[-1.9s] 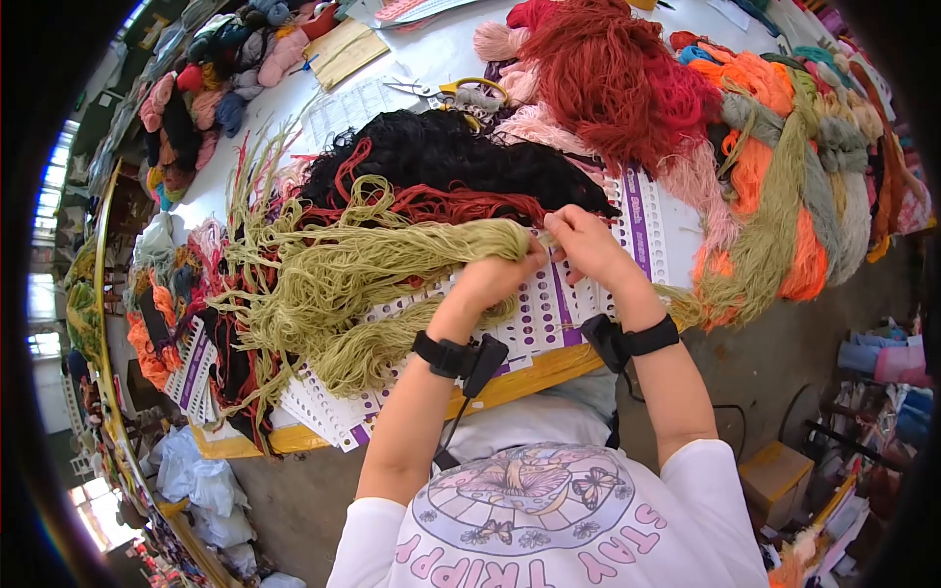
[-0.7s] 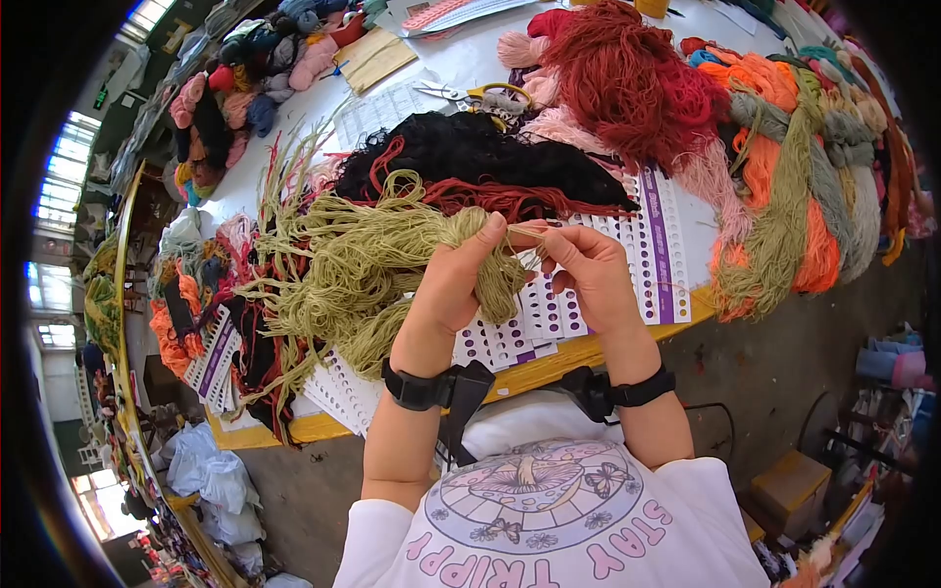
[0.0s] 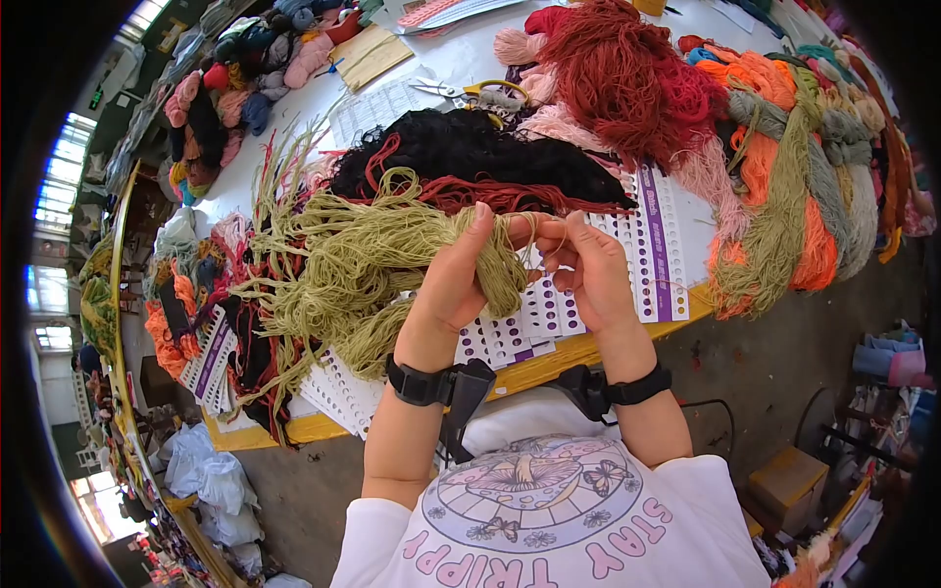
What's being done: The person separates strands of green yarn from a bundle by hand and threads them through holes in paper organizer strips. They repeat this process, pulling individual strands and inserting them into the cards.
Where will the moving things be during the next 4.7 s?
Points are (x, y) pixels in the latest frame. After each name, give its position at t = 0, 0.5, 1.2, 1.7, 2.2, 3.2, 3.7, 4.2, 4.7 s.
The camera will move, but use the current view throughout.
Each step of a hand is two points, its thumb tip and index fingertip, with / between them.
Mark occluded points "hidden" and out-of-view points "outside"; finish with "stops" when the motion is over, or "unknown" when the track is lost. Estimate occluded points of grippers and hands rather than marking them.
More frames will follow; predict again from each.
green yarn bundle: (412, 250) (408, 252) (413, 254) (399, 265) (442, 230) (440, 236) (441, 240) (449, 238) (452, 237)
green yarn strand: hidden hidden hidden (624, 258) (704, 261) (689, 269) (691, 273) (674, 263) (670, 262)
left hand: (476, 204)/(534, 217) (475, 208)/(531, 220) (486, 214)/(534, 222) (308, 236)/(307, 212) (562, 208)/(568, 210) (567, 218)/(569, 222) (568, 225)/(562, 223) (559, 231)/(563, 234) (564, 228)/(567, 233)
right hand: (569, 217)/(544, 228) (538, 236)/(531, 239) (541, 238)/(532, 244) (748, 250)/(748, 257) (634, 226)/(622, 205) (601, 204)/(594, 206) (595, 211)/(589, 212) (589, 219)/(590, 217) (586, 229)/(587, 221)

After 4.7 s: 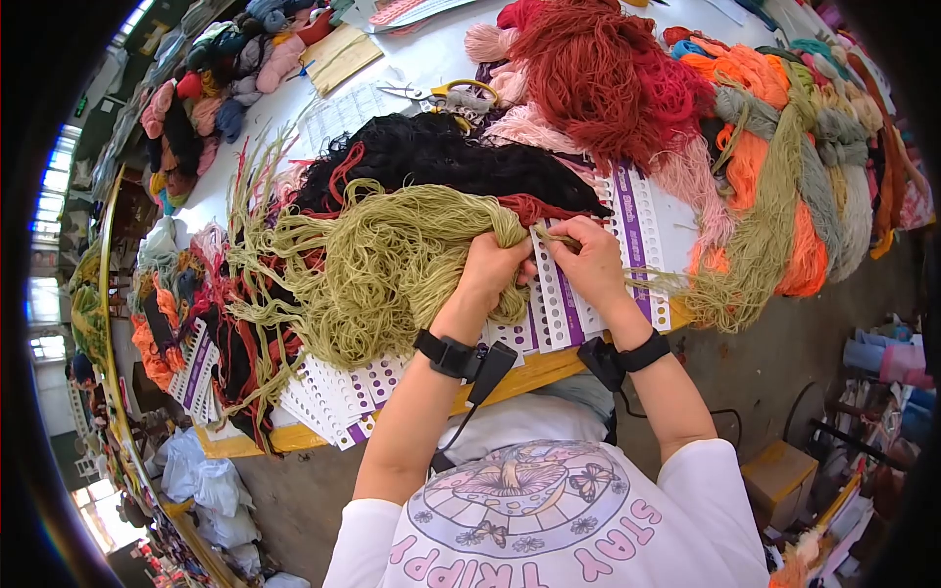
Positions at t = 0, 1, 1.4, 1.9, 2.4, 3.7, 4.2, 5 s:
green yarn bundle: (415, 253) (411, 252) (398, 250) (405, 249) (409, 250) (420, 249) (412, 247) (363, 271)
green yarn strand: (644, 275) (645, 276) (645, 280) (636, 276) (633, 275) (643, 273) (634, 259) (464, 236)
left hand: (532, 239)/(535, 245) (534, 235)/(535, 246) (533, 237)/(537, 241) (525, 237)/(531, 245) (529, 240)/(533, 241) (537, 236)/(538, 242) (493, 222)/(503, 226) (265, 211)/(275, 209)
right hand: (554, 240)/(555, 231) (565, 231)/(565, 227) (556, 235)/(558, 229) (552, 235)/(554, 232) (551, 236)/(553, 231) (555, 243)/(552, 233) (546, 237)/(557, 239) (538, 262)/(550, 217)

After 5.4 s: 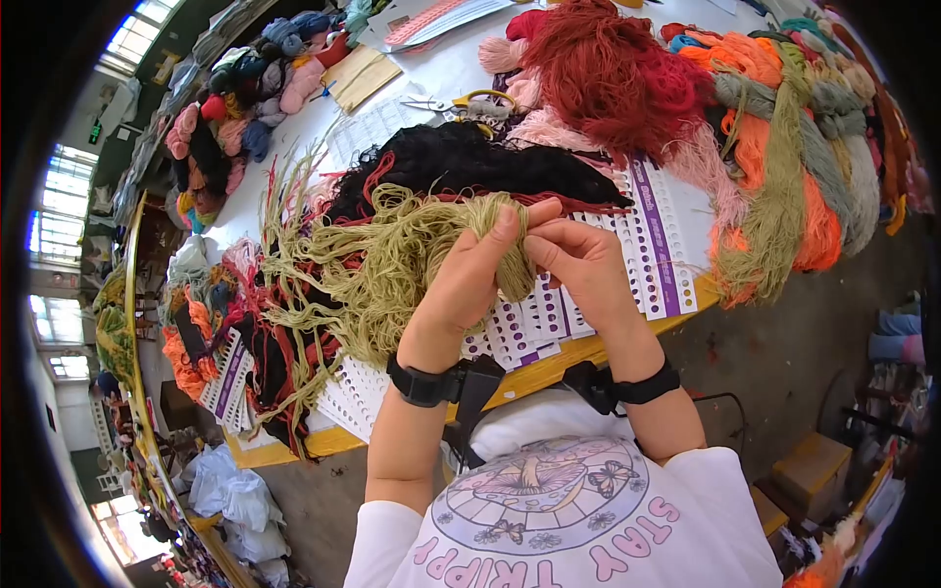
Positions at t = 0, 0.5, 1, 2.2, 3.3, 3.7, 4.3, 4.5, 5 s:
green yarn bundle: (419, 253) (435, 253) (436, 260) (428, 260) (462, 247) (469, 250) (464, 250) (461, 246) (471, 251)
green yarn strand: hidden hidden hidden hidden (693, 267) (697, 270) (688, 263) (684, 255) (680, 253)
left hand: (506, 203)/(548, 207) (494, 207)/(548, 213) (516, 217)/(555, 218) (530, 219)/(542, 219) (581, 222)/(583, 222) (577, 220)/(572, 227) (577, 224)/(579, 229) (563, 215)/(566, 219) (593, 241)/(585, 238)
right hand: (531, 245)/(524, 241) (584, 221)/(569, 228) (554, 246)/(549, 241) (545, 248)/(545, 239) (593, 226)/(586, 220) (599, 208)/(594, 215) (591, 229)/(590, 221) (592, 228)/(595, 222) (591, 215)/(599, 220)

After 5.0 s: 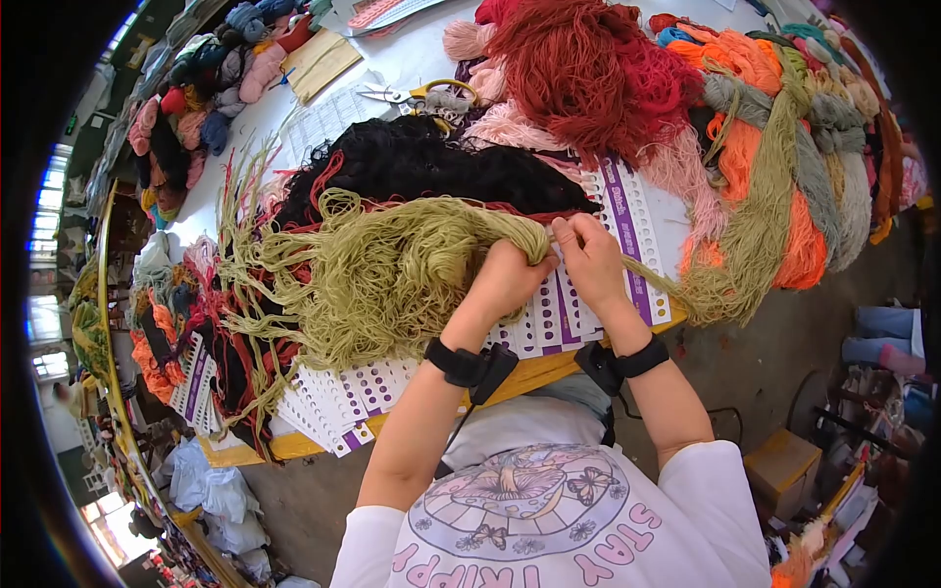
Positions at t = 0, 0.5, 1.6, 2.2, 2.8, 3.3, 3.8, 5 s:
green yarn bundle: (419, 265) (351, 273) (388, 280) (383, 278) (387, 274) (338, 305) (424, 257) (418, 265)
green yarn strand: (647, 273) (463, 236) hidden hidden hidden hidden hidden hidden
green yarn strand: hidden hidden hidden hidden hidden (731, 351) (674, 287) (669, 270)
left hand: (551, 256)/(543, 252) (279, 219)/(302, 221) (499, 247)/(519, 241) (483, 231)/(523, 241) (500, 248)/(511, 235) (183, 276)/(191, 277) (559, 239)/(560, 236) (531, 227)/(533, 231)
right hand: (551, 229)/(560, 232) (540, 256)/(553, 217) (537, 272)/(528, 262) (509, 270)/(507, 266) (524, 263)/(517, 256) (865, 321)/(860, 333) (572, 241)/(563, 238) (570, 240)/(574, 233)

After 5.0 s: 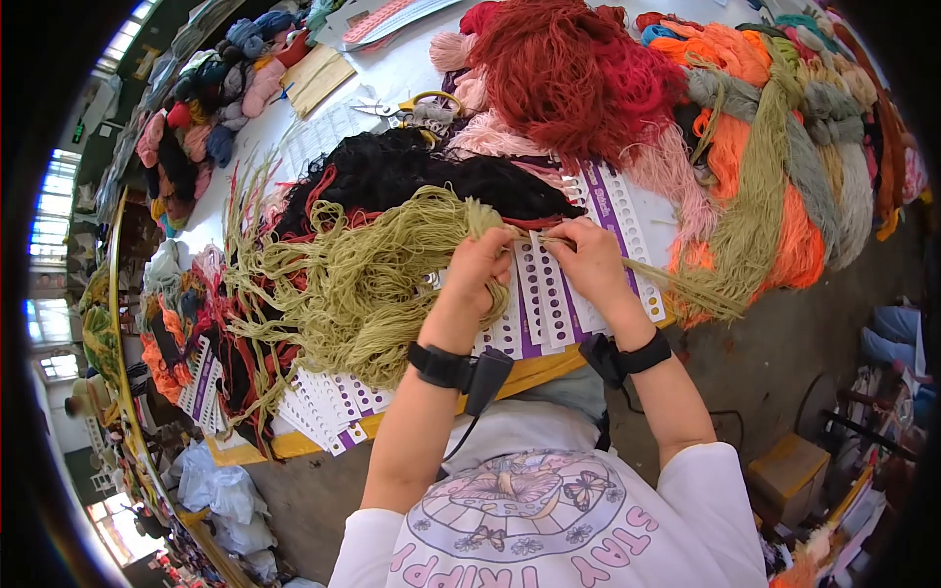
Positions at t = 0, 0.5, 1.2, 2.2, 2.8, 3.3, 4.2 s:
green yarn bundle: (400, 272) (405, 267) (376, 274) (392, 271) stops
left hand: (509, 232)/(511, 237) (535, 245)/(531, 239) (458, 219)/(517, 229) (453, 223)/(518, 224) (438, 225)/(513, 222) (473, 240)/(517, 228) (474, 258)/(513, 234)
right hand: (549, 244)/(553, 237) (541, 237)/(553, 221) (493, 262)/(486, 258) (508, 254)/(506, 242) (507, 266)/(509, 250) (505, 260)/(502, 259) (533, 256)/(526, 250)

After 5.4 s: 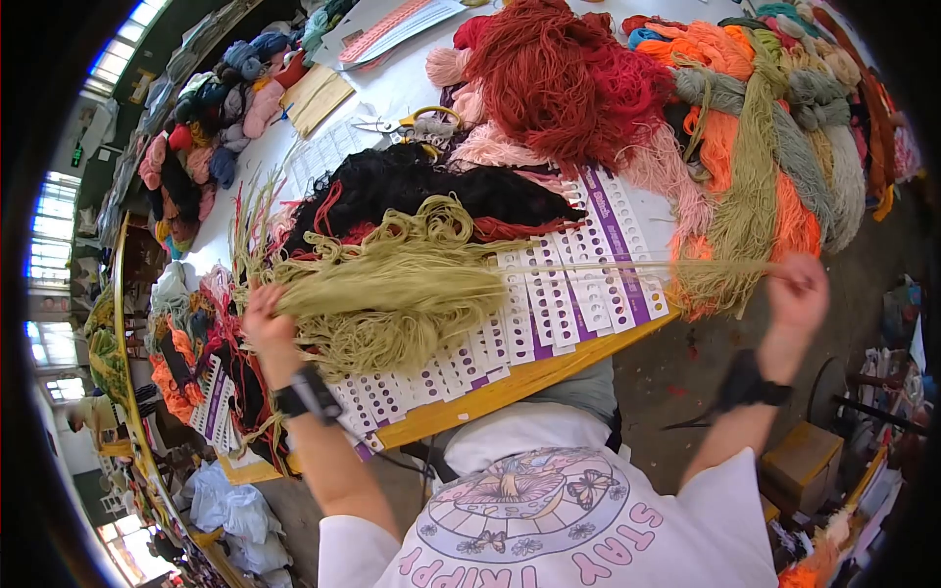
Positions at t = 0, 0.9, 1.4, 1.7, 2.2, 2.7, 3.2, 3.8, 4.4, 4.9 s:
green yarn bundle: (382, 297) (434, 270) (433, 271) (437, 272) (438, 270) (443, 267) (380, 264) (417, 284) (410, 282) (411, 279)
green yarn strand: (654, 266) (681, 273) (679, 275) (673, 271) (670, 268) (669, 255) (485, 246) hidden hidden hidden
left hand: (260, 286)/(251, 279) (571, 240)/(575, 241) (553, 234)/(548, 240) (549, 237)/(550, 243) (546, 233)/(546, 238) (555, 239)/(550, 233) (387, 222)/(441, 225) (497, 239)/(530, 245) (488, 233)/(522, 245) (476, 230)/(524, 248)
right hand: (814, 264)/(818, 271) (580, 243)/(564, 235) (574, 228)/(568, 233) (574, 231)/(574, 228) (569, 239)/(569, 229) (570, 224)/(579, 226) (551, 240)/(553, 221) (546, 263)/(536, 258) (564, 247)/(529, 259) (567, 256)/(531, 274)

